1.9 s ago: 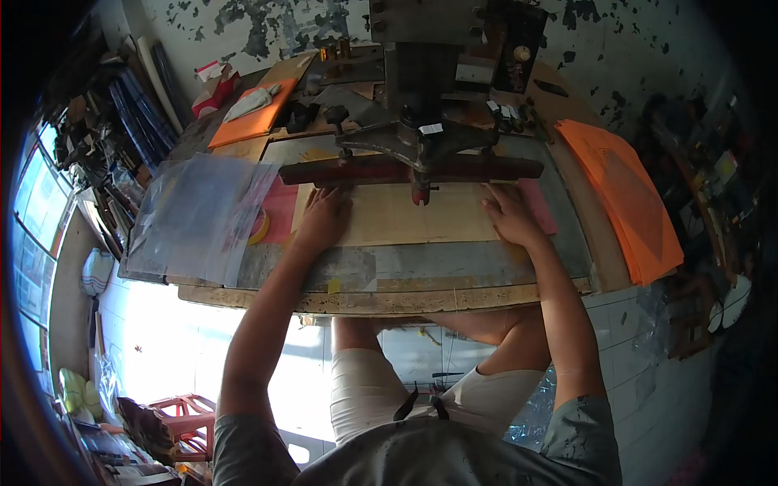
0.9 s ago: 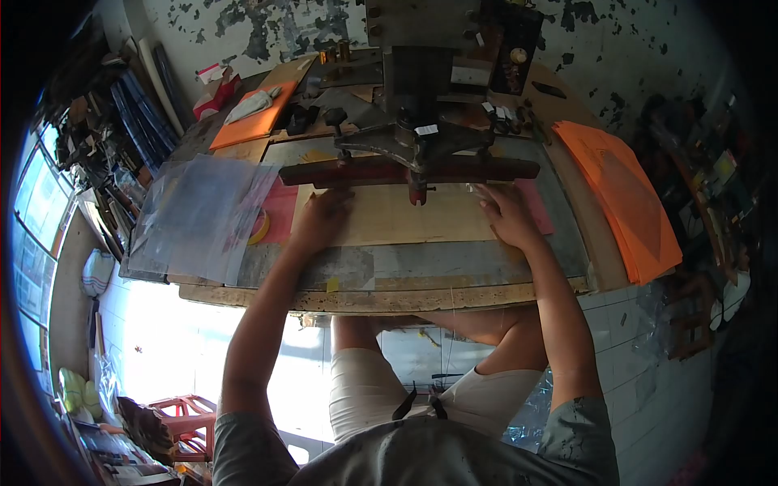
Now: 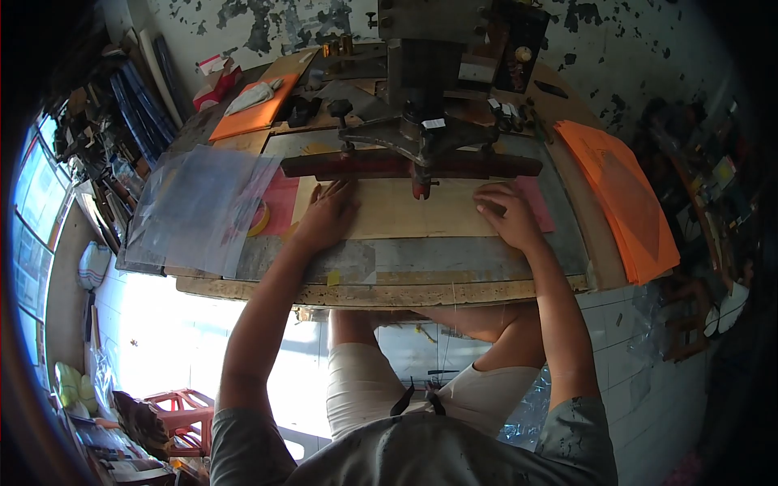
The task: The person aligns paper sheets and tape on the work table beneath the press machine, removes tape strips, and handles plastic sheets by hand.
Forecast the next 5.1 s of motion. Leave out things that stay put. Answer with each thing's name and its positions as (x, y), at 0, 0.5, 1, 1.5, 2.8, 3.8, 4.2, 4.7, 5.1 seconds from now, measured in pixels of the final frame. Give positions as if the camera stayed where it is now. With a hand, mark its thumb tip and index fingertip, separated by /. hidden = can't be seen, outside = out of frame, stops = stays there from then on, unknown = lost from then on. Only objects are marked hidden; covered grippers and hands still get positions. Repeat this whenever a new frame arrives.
left hand: (354, 204)/(352, 181) (359, 206)/(354, 180) (361, 210)/(359, 183) (384, 220)/(381, 193) (393, 230)/(391, 195) (383, 234)/(370, 205) (381, 229)/(368, 203) (379, 224)/(368, 202) (378, 221)/(367, 198)
right hand: (482, 208)/(479, 196) (481, 209)/(478, 196) (479, 212)/(480, 193) (470, 212)/(472, 197) (466, 220)/(468, 195) (466, 229)/(471, 199) (462, 224)/(471, 199) stops

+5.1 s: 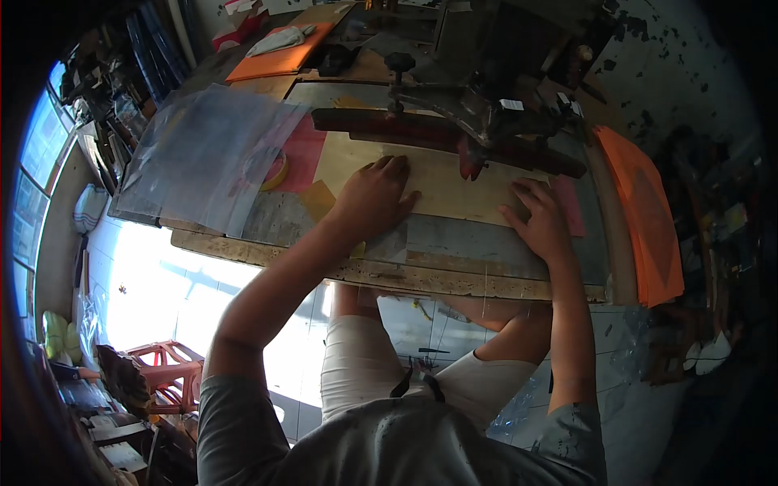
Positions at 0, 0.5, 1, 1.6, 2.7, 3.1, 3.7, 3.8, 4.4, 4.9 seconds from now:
left hand: (415, 194)/(405, 166) (415, 190)/(402, 165) (415, 191)/(407, 161) (415, 190)/(408, 161) (377, 195)/(350, 179) (377, 194)/(349, 177) (375, 193)/(380, 160) stops

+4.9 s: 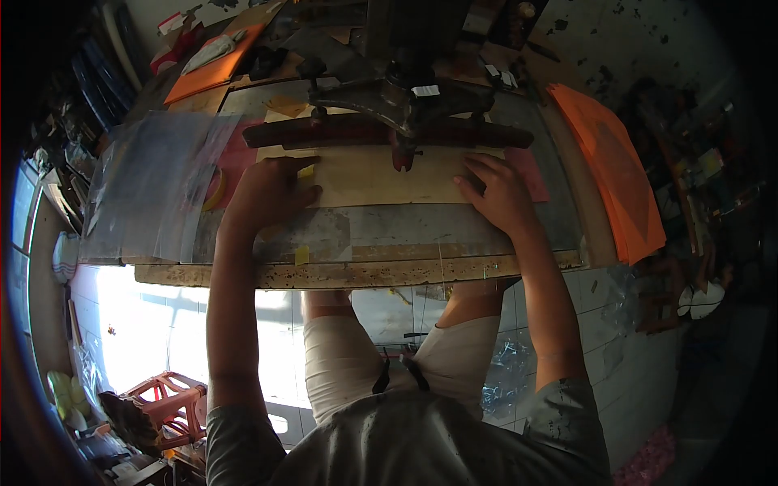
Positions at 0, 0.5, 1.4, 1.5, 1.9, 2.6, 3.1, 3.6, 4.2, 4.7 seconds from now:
left hand: (316, 191)/(310, 163) (313, 193)/(311, 161) (300, 211)/(295, 184) (284, 245)/(275, 212) (283, 287)/(255, 270) unknown
right hand: (459, 180)/(467, 160) (459, 180)/(468, 162) (482, 212)/(486, 192) (509, 235)/(514, 215) (500, 276)/(537, 262) stops

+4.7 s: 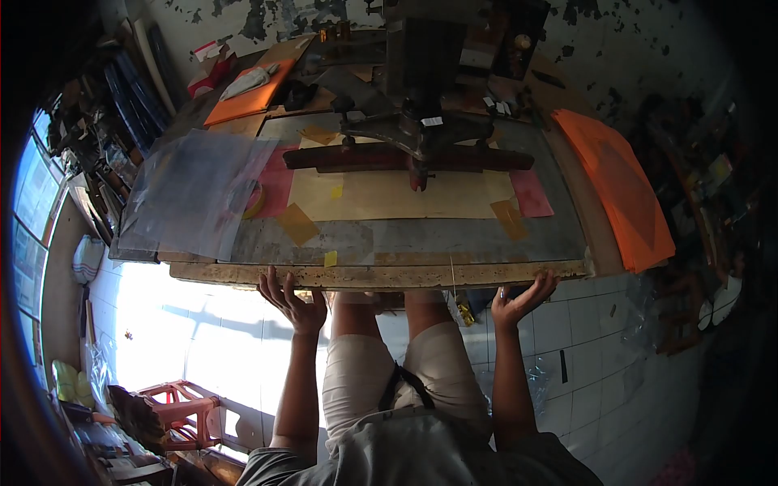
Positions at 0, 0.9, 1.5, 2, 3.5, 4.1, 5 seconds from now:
left hand: (317, 283)/(289, 272) (325, 301)/(297, 278) (377, 294)/(367, 280) (380, 295)/(367, 281) (377, 294)/(366, 281) (376, 297)/(367, 280) (376, 303)/(368, 279)
right hand: (504, 284)/(541, 273) (496, 311)/(511, 278) (465, 298)/(475, 274) (463, 296)/(475, 274) (462, 297)/(475, 275) (463, 296)/(475, 273) (470, 301)/(478, 273)

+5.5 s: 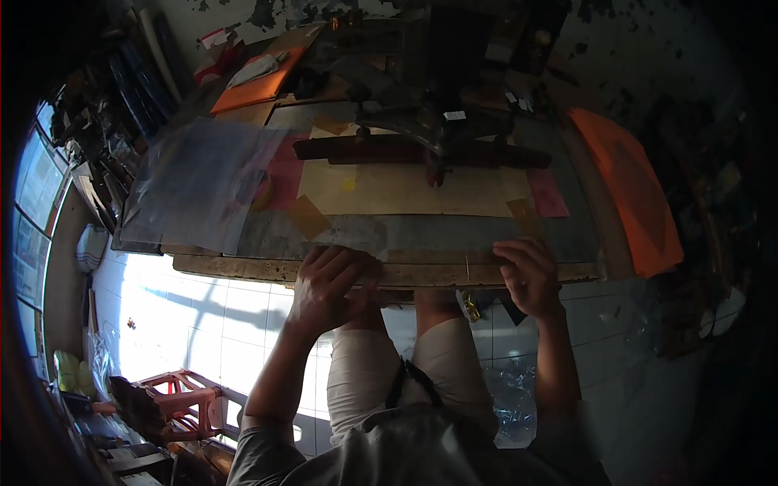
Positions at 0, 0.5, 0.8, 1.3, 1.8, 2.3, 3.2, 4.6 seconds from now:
clear plastic sheet: (428, 225) (427, 223) (426, 224) (430, 225) (428, 224) (389, 215) (429, 232) (435, 239)
left hand: (367, 282)/(371, 269) (408, 213)/(410, 183) (409, 209)/(410, 183) (405, 209)/(405, 190) (393, 194)/(390, 187) (346, 147)/(341, 149) (391, 218)/(386, 191) (356, 179)/(354, 165)
right hand: (501, 267)/(501, 251) (469, 208)/(465, 184) (469, 207)/(465, 184) (470, 217)/(465, 191) (445, 300)/(432, 248) (462, 258)/(449, 236) (450, 369)/(456, 337) (522, 184)/(519, 174)

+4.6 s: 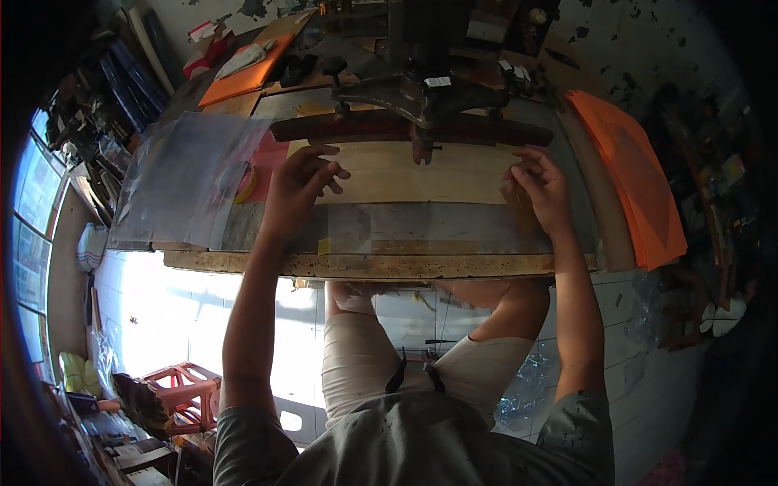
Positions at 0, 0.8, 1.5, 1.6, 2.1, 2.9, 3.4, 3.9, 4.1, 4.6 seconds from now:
clear plastic sheet: (422, 227) (424, 234) (423, 247) (426, 258) (446, 339) (442, 354) (445, 372) (448, 375) (447, 369) (450, 369)
left hand: (335, 166)/(335, 152) (334, 177)/(320, 134) (335, 184)/(327, 161) (336, 204)/(338, 195) (427, 310)/(424, 292) (451, 331)/(449, 286) (445, 341)/(457, 313) (444, 343)/(453, 307) (447, 350)/(455, 312) (452, 352)/(455, 323)
right hand: (515, 168)/(513, 157) (518, 176)/(522, 149) (519, 181)/(529, 169) (523, 199)/(533, 190) (461, 331)/(461, 306) (484, 313)/(482, 284) (481, 335)/(483, 304) (477, 331)/(481, 320) (481, 340)/(479, 327) (471, 342)/(470, 332)

